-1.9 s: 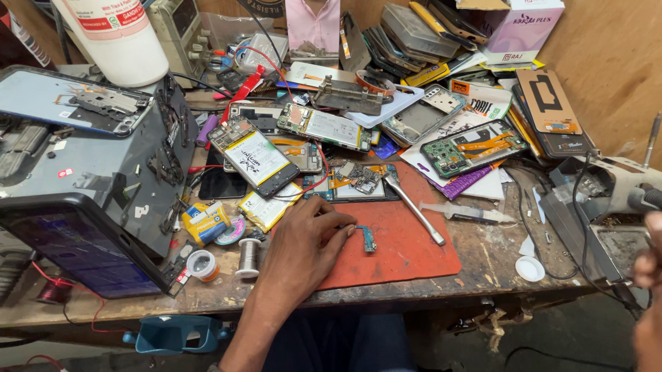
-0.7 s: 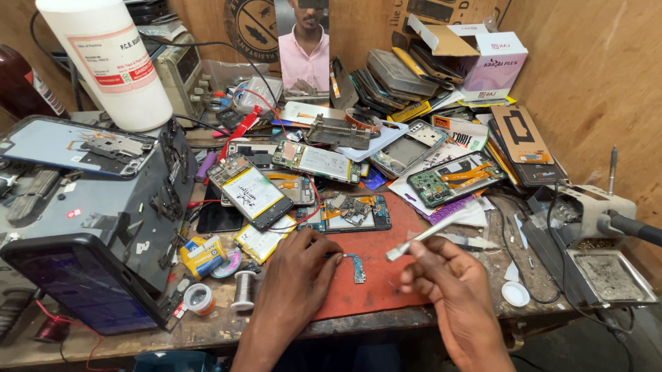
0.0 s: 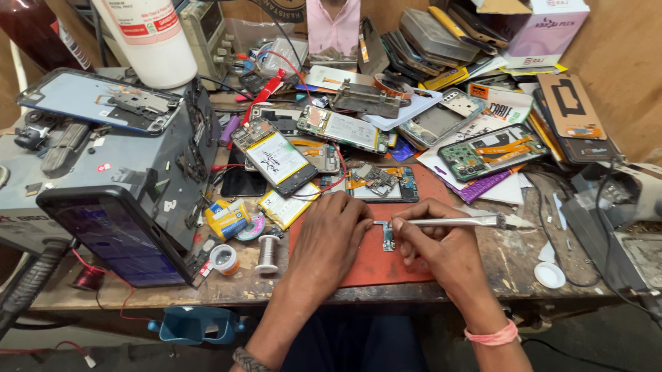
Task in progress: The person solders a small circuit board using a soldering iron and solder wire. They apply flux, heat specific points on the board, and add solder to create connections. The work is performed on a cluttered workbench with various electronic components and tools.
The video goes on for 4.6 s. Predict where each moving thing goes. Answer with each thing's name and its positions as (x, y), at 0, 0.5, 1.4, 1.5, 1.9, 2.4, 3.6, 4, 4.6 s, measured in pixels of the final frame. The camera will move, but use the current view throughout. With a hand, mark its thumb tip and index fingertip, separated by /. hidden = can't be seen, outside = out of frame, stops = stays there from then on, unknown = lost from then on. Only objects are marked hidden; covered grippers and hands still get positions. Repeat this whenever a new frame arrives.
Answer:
silver metal scraper tool: (443, 222) (435, 213) (431, 229) (430, 227) (432, 230) (432, 230) (467, 251) hidden hidden
right hand: (397, 221)/(399, 221) (396, 222)/(401, 227) (389, 226)/(396, 234) (390, 228)/(397, 236) (390, 229)/(400, 238) (393, 227)/(400, 238) (418, 243)/(422, 248) unknown

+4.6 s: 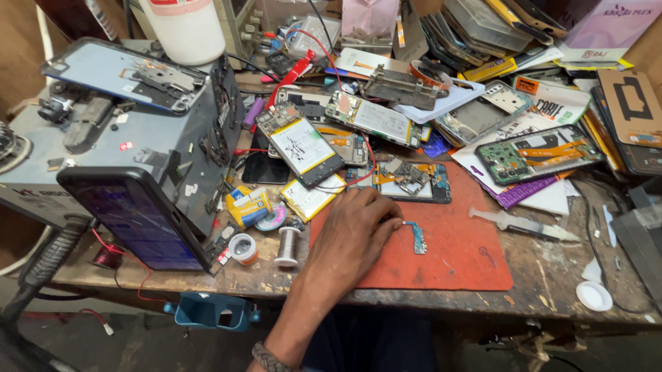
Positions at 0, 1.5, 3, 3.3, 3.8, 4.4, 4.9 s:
silver metal scraper tool: hidden (443, 213) (467, 213) (470, 215) (458, 206) (461, 224) (483, 217)
left hand: (398, 225)/(393, 219) (400, 224)/(398, 220) (402, 224)/(398, 220) (404, 224)/(400, 220) (404, 225)/(400, 220) (400, 218)/(406, 206) (393, 229)/(406, 223)
right hand: (463, 302)/(464, 294) (411, 238)/(423, 237) (428, 231)/(429, 232) (426, 232)/(427, 239) (423, 219)/(426, 217) (455, 237)/(476, 245) (495, 233)/(513, 226)

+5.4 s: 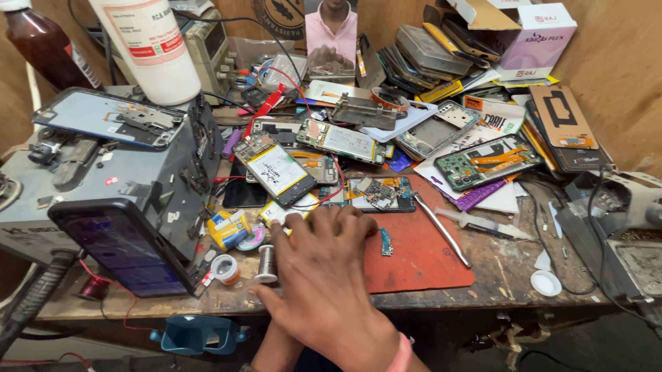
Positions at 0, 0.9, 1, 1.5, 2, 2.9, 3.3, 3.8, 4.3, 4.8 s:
white spool of solder wire: (267, 263) (412, 226) (406, 229) (409, 227) (396, 235) (378, 217) (379, 216) (364, 231) (350, 232) (356, 229)
left hand: (359, 250)/(361, 231) (355, 230)/(361, 211) (355, 233)/(369, 210) (353, 212)/(355, 208) (410, 250)/(404, 211) (387, 218)/(377, 202) (386, 223)/(381, 198) (369, 243)/(367, 221) (362, 237)/(347, 222) (366, 241)/(358, 224)
right hand: (259, 291)/(285, 230) (433, 214)/(402, 219) (425, 218)/(401, 225) (420, 214)/(404, 238) (414, 218)/(396, 243) (390, 240)/(396, 218) (401, 232)/(397, 221) (394, 235)/(391, 229) stops

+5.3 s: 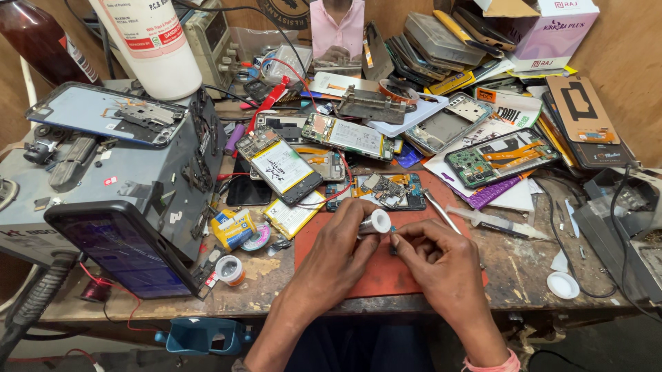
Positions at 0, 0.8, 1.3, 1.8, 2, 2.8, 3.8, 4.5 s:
left hand: (378, 236)/(375, 218) (377, 226)/(375, 204) (377, 225)/(375, 202) (375, 225)/(375, 203) (373, 226)/(373, 206) (379, 230)/(376, 212) stops
right hand: (398, 241)/(399, 236) (408, 230)/(409, 219) (402, 234)/(406, 225) (505, 237)/(510, 232) (628, 270)/(636, 274) outside outside/(660, 281) outside/(652, 252)

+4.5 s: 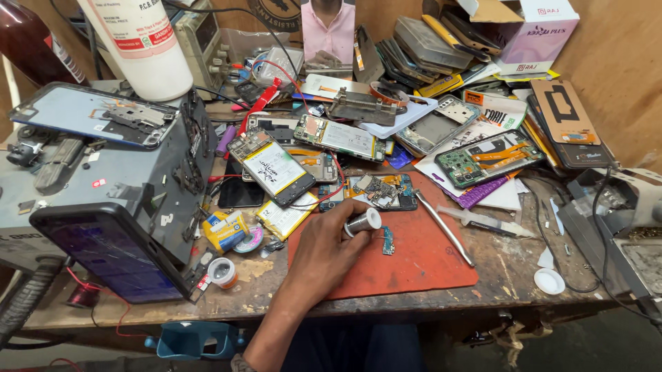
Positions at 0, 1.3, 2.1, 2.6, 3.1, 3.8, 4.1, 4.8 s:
white spool of solder wire: (363, 223) (349, 207) (369, 224) (365, 229) stops
grey-blue soldering iron: hidden (468, 261) (478, 257) (499, 280) (496, 279) stops
left hand: (368, 232)/(367, 215) (365, 214)/(357, 203) (372, 231)/(370, 210) (369, 237)/(365, 220) stops
right hand: (640, 264)/(629, 248) (410, 224)/(409, 205) (423, 222)/(420, 208) (426, 249)/(435, 246) (421, 253)/(428, 252) stops

